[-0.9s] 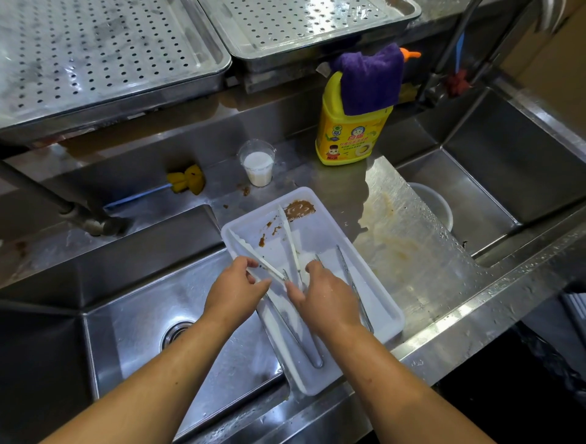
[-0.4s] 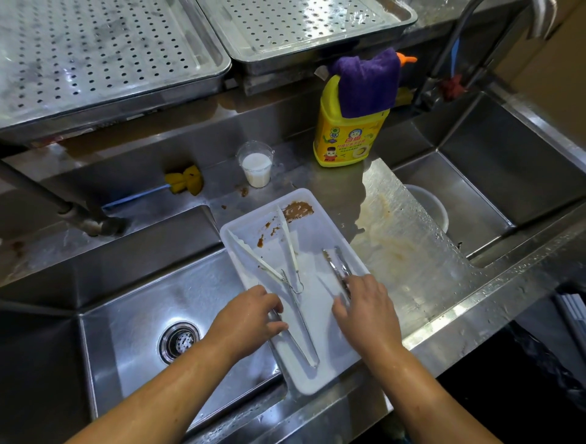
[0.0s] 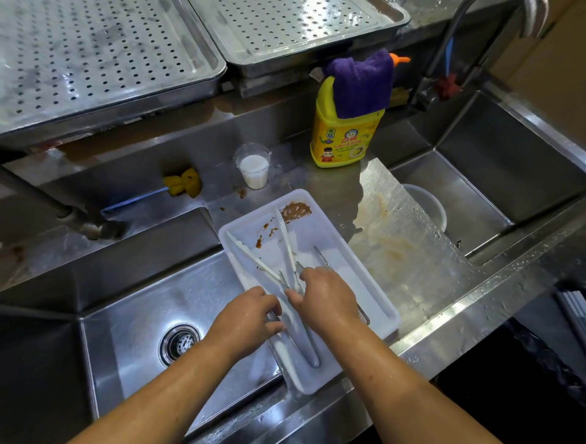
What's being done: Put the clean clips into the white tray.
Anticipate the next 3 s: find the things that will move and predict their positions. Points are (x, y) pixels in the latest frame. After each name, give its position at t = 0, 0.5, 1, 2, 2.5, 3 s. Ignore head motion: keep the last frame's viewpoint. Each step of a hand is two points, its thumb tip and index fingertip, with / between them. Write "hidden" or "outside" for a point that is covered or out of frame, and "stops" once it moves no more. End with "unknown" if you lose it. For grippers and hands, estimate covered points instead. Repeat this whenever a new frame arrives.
left hand: (287, 321)/(281, 311) (287, 323)/(279, 313) (287, 324)/(280, 314) (287, 327)/(278, 316) (287, 320)/(277, 305) (278, 314)/(277, 304)
right hand: (290, 283)/(304, 276) (295, 278)/(305, 278) (299, 277)/(307, 281) (307, 287)/(311, 273) (306, 294)/(304, 284) (305, 294)/(303, 280)

